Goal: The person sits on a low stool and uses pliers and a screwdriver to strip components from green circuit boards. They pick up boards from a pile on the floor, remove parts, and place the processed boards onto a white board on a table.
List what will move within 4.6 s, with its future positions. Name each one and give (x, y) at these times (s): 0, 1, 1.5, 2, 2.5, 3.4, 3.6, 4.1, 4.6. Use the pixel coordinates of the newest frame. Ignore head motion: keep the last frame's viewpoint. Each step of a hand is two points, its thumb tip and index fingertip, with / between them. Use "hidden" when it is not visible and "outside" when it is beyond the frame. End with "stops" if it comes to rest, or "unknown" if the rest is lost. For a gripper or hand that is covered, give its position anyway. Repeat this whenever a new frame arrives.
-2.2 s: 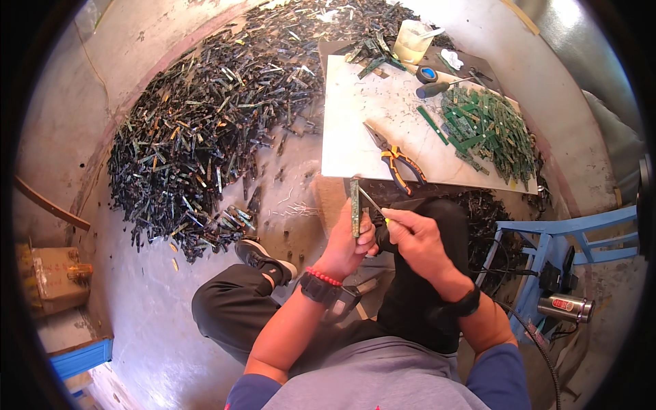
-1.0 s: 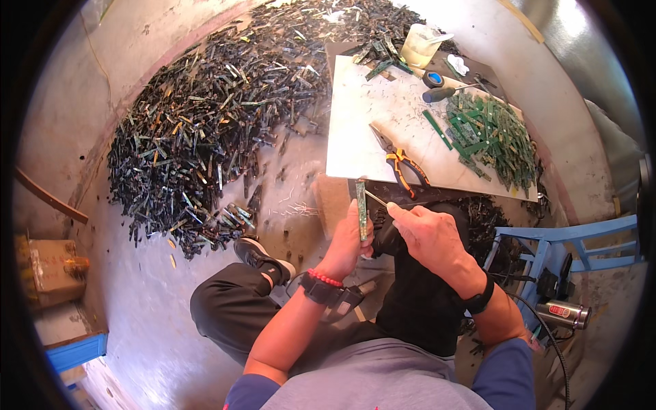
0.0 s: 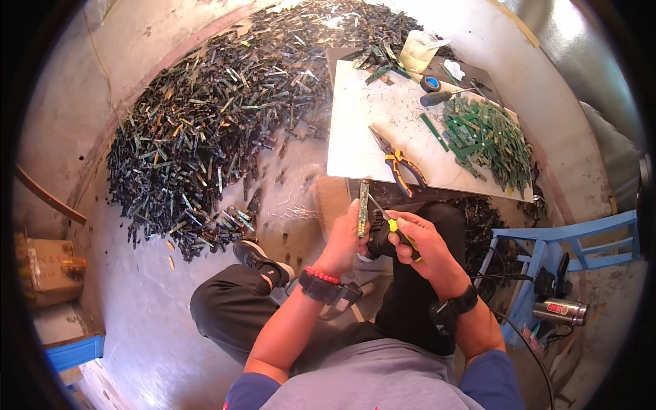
green circuit board strip: (363, 209) (368, 214) (362, 207) (356, 207) (345, 227) (335, 292) (339, 287) (336, 268) (350, 255)
yellow-handled screwdriver: (392, 223) (385, 233) (386, 217) (406, 227) (423, 148) (414, 152) stops
left hand: (355, 199)/(360, 229) (360, 204)/(374, 233) (359, 204)/(365, 232) (360, 205)/(358, 231) (346, 224)/(343, 251) (340, 285)/(335, 305) (338, 285)/(333, 305) (346, 284)/(341, 305) (348, 286)/(341, 308)
right hand: (400, 224)/(387, 215) (389, 238)/(381, 222) (392, 236)/(389, 215) (410, 233)/(404, 219) (429, 159)/(432, 147) (350, 284)/(351, 280) (347, 286)/(350, 281) (353, 277)/(356, 273) (357, 268)/(360, 268)

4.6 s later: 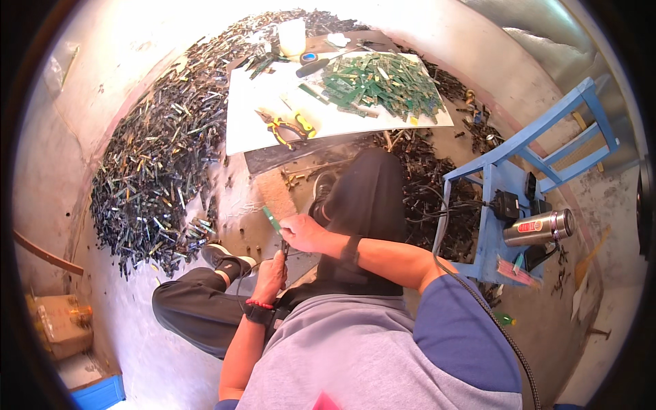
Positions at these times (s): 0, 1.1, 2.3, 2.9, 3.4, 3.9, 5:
green circuit board strip: (275, 221) (272, 238) (272, 241) (270, 240) (273, 228) (292, 189) (284, 213)
black plastic strip: (285, 254) (272, 258) (281, 255) (277, 260) (278, 254) (282, 247) (290, 254)
left hand: (280, 250)/(281, 273) (266, 246)/(269, 270) (277, 248)/(278, 269) (272, 249)/(272, 271) (274, 246)/(277, 269) (276, 247)/(276, 274) (283, 244)/(290, 270)
right hand: (285, 232)/(288, 232) (272, 242)/(272, 231) (272, 229)/(277, 237) (273, 242)/(274, 237) (277, 231)/(281, 230) (289, 204)/(285, 210) (285, 227)/(282, 233)

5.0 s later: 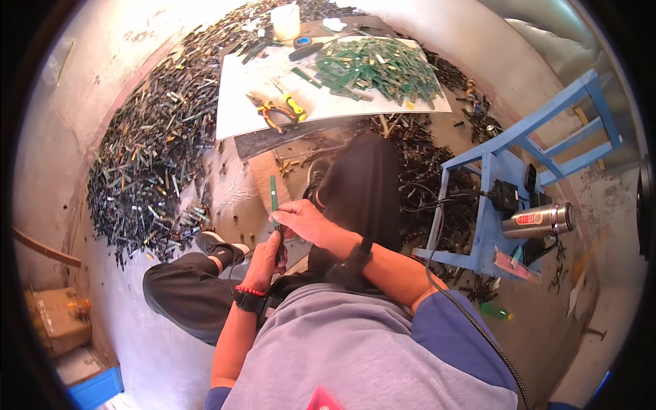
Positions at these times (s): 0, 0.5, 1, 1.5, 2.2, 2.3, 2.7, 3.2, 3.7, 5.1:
green circuit board strip: (274, 199) (459, 143) (309, 187) (284, 246) (280, 228) (278, 227) (277, 231) (269, 230) (264, 229) (262, 232)
orange and black pliers: (266, 109) (266, 109) (266, 109) (266, 109) (266, 109) (266, 109) (266, 109) (266, 110) (286, 200) (295, 221)
right hand: (275, 214)/(272, 220) (448, 152)/(443, 159) (330, 192)/(322, 196) (301, 232)/(294, 236) (284, 227)/(283, 232) (287, 210)/(286, 211) (307, 113)/(312, 103) (276, 121)/(278, 94) (305, 218)/(287, 205) (314, 228)/(308, 215)

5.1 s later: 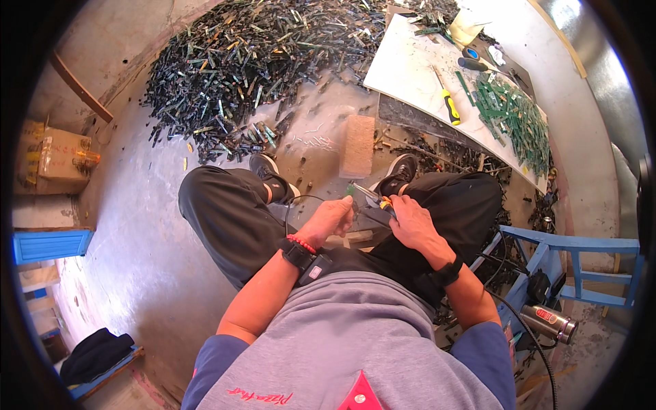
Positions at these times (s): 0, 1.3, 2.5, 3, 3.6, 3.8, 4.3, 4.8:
orange and black pliers: (383, 203) (380, 193) (377, 197) (377, 211) (375, 199) (374, 207) (469, 132) (476, 130)
left hand: (350, 196)/(348, 222) (347, 194)/(344, 217) (348, 197)/(343, 221) (350, 196)/(340, 222) stops
right hand: (394, 219)/(395, 204) (392, 204)/(394, 196) (391, 205)/(391, 196) (382, 233)/(377, 229) (383, 207)/(385, 202) (375, 224)/(374, 225) (457, 141)/(463, 135) (474, 147)/(477, 138)

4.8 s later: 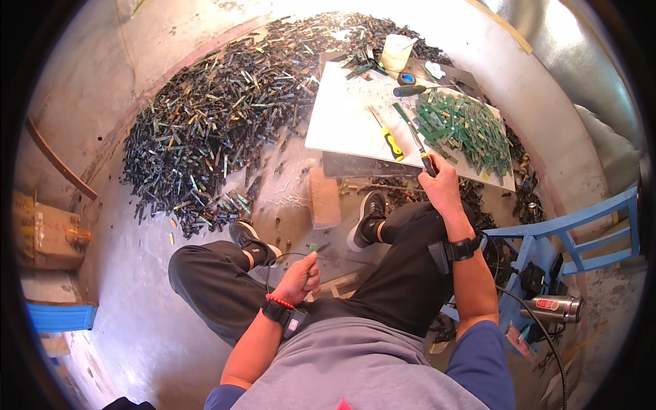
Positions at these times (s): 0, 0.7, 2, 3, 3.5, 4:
green circuit board strip: (313, 251) (308, 249) (346, 160) (349, 151) (348, 152) (340, 147)
orange and black pliers: (424, 156) (422, 143) (411, 140) stops
pale green toothbrush: (409, 43) (409, 43) (409, 43) (411, 58) (411, 49) (393, 111)
left hand: (313, 252)/(311, 273) (311, 250)/(311, 269) (337, 171)/(333, 198) (342, 162)/(339, 188) (341, 162)/(340, 188) (331, 154)/(333, 181)
right hand: (426, 172)/(428, 163) (426, 158)/(430, 146) (370, 129)/(373, 134) (422, 70)/(419, 77) (411, 70)/(408, 74) (409, 122)/(404, 127)

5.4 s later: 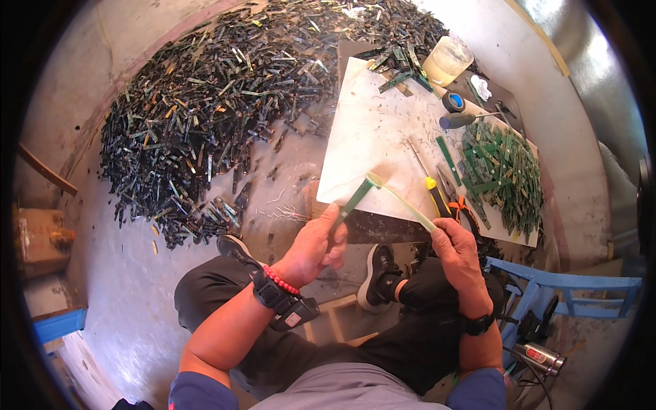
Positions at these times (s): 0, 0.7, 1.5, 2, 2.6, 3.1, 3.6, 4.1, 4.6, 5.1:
green circuit board strip: (355, 199) (356, 199) (358, 206) (355, 192) (356, 188) (362, 193) (368, 223) (366, 243) (334, 186) (327, 185)
pale green toothbrush: (404, 202) (398, 214) (412, 201) (387, 220) (386, 218) (397, 181) (351, 186) (341, 217) (381, 197) (370, 210)
left hand: (332, 204)/(338, 236) (334, 204)/(340, 233) (339, 207)/(337, 239) (331, 199)/(334, 228) (332, 197)/(334, 227) (336, 202)/(337, 233) (362, 240)/(352, 273) (354, 223)/(349, 250) (303, 184)/(310, 211) (299, 180)/(307, 205)
right hand: (431, 234)/(428, 233) (429, 235)/(424, 233) (448, 230)/(439, 236) (425, 238)/(421, 238) (420, 239)/(416, 237) (406, 229)/(403, 228) (376, 229)/(374, 221) (386, 239)/(379, 233) (404, 223)/(404, 220) (402, 229)/(402, 227)

